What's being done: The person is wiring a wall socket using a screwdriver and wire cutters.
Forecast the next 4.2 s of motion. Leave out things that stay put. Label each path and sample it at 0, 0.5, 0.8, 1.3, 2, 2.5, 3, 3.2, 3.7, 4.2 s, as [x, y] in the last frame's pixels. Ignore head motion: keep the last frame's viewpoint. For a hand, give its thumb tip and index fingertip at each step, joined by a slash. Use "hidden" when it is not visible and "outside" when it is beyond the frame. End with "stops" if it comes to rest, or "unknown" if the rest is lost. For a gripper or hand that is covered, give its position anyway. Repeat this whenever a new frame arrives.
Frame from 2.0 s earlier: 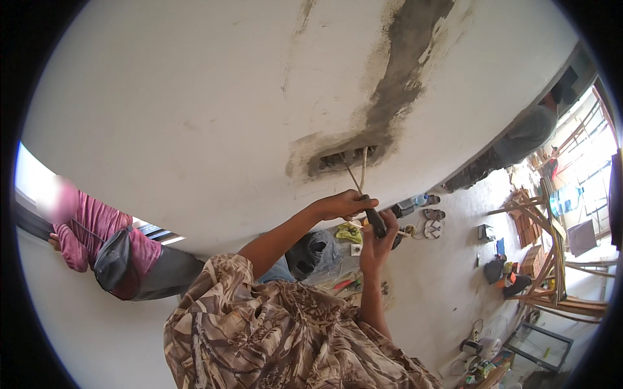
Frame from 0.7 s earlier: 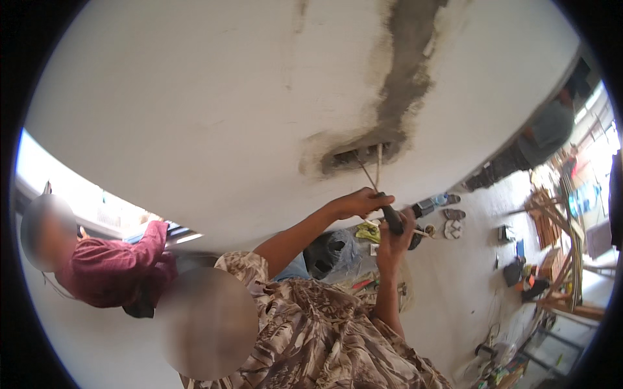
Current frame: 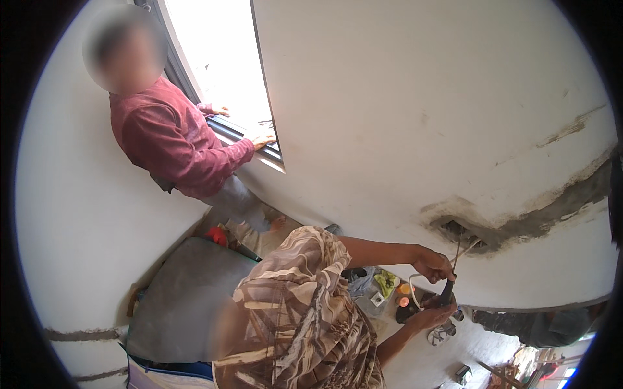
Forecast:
black-handled screwdriver: [450, 283] [447, 286] [448, 288] [447, 282] [449, 282] [448, 281] [447, 276] [442, 278] [435, 332] [431, 374]
left hand: [459, 275]/[444, 284] [452, 285]/[443, 288] [455, 290]/[442, 285] [457, 286]/[441, 283] [454, 286]/[441, 288] [448, 288]/[441, 287] [456, 244]/[453, 249] [456, 238]/[451, 244] [454, 225]/[448, 229] [446, 205]/[443, 207]
right hand: [451, 301]/[451, 295] [450, 304]/[449, 294] [450, 305]/[450, 297] [450, 305]/[450, 298] [445, 301]/[447, 296] [446, 302]/[450, 295] [441, 299]/[445, 293] [430, 299]/[437, 294] [421, 348]/[427, 345] [415, 384]/[423, 378]

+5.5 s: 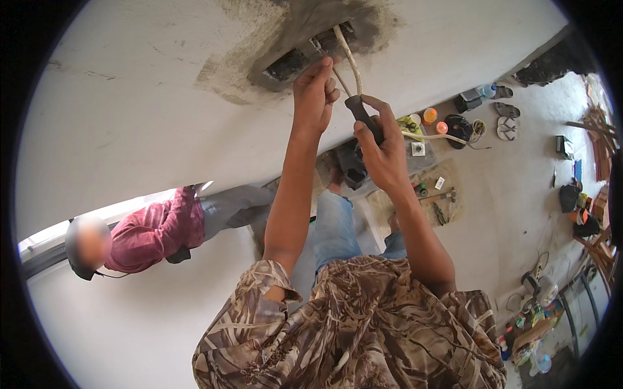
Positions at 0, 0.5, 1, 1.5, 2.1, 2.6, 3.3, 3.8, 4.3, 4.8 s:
black-handled screwdriver: [354, 103] [355, 104] [355, 102] [362, 101] [381, 103] [377, 101] [372, 102] [379, 98] [377, 99] [383, 99]
left hand: [328, 61]/[338, 61] [327, 60]/[336, 59] [330, 55]/[341, 58] [339, 54]/[354, 69] [350, 52]/[363, 68] [348, 49]/[363, 67] [352, 54]/[366, 74] [365, 62]/[378, 80] [358, 61]/[373, 78] [358, 58]/[372, 78]
right hand: [361, 126]/[364, 103] [363, 125]/[365, 102] [363, 119]/[358, 106] [370, 125]/[369, 103] [386, 136]/[395, 107] [389, 141]/[393, 112] [380, 144]/[390, 112] [393, 135]/[402, 105] [398, 137]/[398, 110] [403, 130]/[405, 103]

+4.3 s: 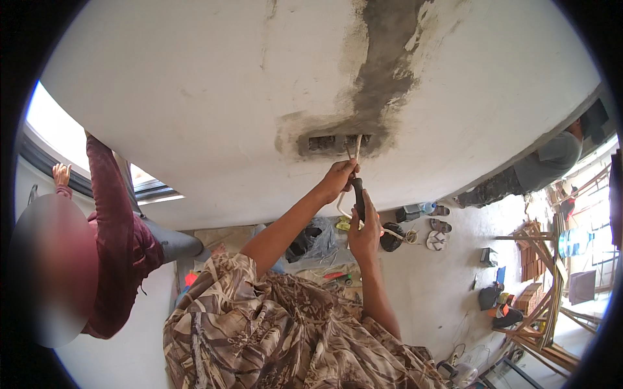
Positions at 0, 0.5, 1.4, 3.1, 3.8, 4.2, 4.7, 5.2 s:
black-handled screwdriver: [356, 184] [359, 185] [359, 191] [363, 194] [375, 195] [376, 199] [373, 191] [370, 187]
left hand: [353, 158]/[357, 172] [354, 156]/[357, 171] [356, 158]/[357, 174] [367, 182]/[364, 188] [381, 187]/[372, 192] [383, 190]/[377, 193] [374, 175]/[369, 192] [371, 184]/[375, 180]
right hand: [364, 207]/[366, 194] [368, 203]/[372, 191] [364, 211]/[364, 201] [374, 209]/[367, 206] [377, 205]/[379, 196] [388, 211]/[380, 203] [387, 216]/[375, 211] [381, 210]/[363, 205]

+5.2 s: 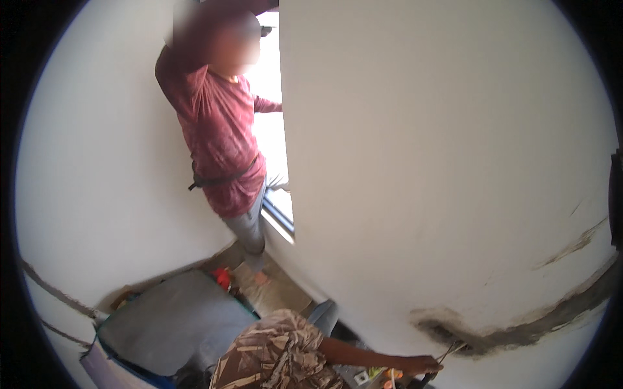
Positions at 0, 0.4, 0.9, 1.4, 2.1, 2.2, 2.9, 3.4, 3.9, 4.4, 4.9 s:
black-handled screwdriver: [431, 373] [435, 377] [431, 382] [435, 385] [419, 371] [424, 378] [431, 376] outside [422, 377] [426, 378] [427, 377]
left hand: [433, 372]/[438, 369] [441, 377]/[434, 383] [441, 374]/[431, 379] [442, 376]/[432, 384] [437, 355]/[426, 364] [441, 358]/[429, 367] [453, 354]/[439, 368] outside [427, 383]/[410, 382] stops
right hand: outside/[413, 381] outside/[413, 379] outside outside outside outside outside outside outside outside outside

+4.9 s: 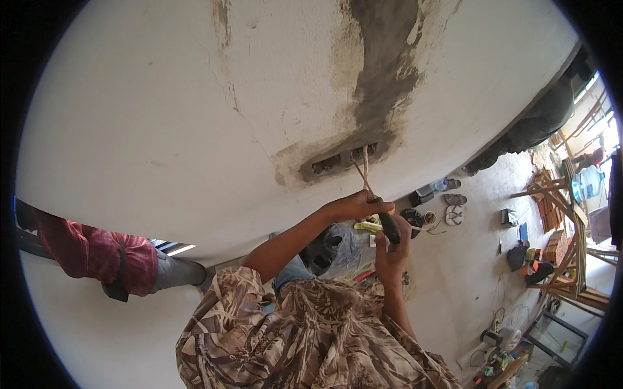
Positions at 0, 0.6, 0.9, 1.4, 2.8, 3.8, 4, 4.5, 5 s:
black-handled screwdriver: [378, 203] [380, 202] [375, 206] [381, 206] [378, 203] [378, 204] [377, 207] [412, 223] [416, 248]
left hand: [388, 212]/[378, 216] [390, 208]/[383, 217] [386, 211]/[380, 216] [389, 207]/[380, 215] [344, 162]/[349, 160] [370, 189]/[368, 197] [354, 166]/[356, 172] [346, 153]/[351, 155] [337, 150]/[342, 153]
right hand: [391, 230]/[400, 216] [392, 231]/[391, 220] [388, 230]/[398, 216] [399, 230]/[396, 220] [399, 223]/[396, 217] [392, 228]/[393, 218] [397, 228]/[397, 218] [423, 244]/[419, 236] [433, 263]/[425, 256]

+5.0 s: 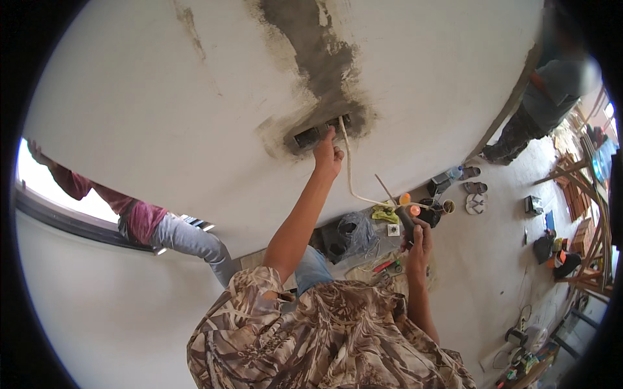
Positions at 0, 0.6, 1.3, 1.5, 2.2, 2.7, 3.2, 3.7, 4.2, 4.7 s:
black-handled screwdriver: [400, 211] [392, 181] [372, 147] [371, 148] [375, 145] [367, 143] [365, 153] [371, 150] [373, 153] [377, 150]
left hand: [324, 130]/[330, 133] [325, 125]/[329, 132] [328, 130]/[338, 134] [326, 130]/[334, 135] [328, 130]/[332, 135] [328, 131]/[333, 134] [317, 148]/[324, 156] [362, 132]/[372, 143] stops
right hand: [418, 226]/[412, 221] [402, 200]/[405, 190] [383, 161]/[384, 154] [382, 161]/[384, 154] [389, 154]/[385, 152] [378, 154]/[380, 146] [372, 160]/[367, 149] [374, 163]/[375, 150] [384, 170]/[380, 159] [389, 168]/[384, 161]

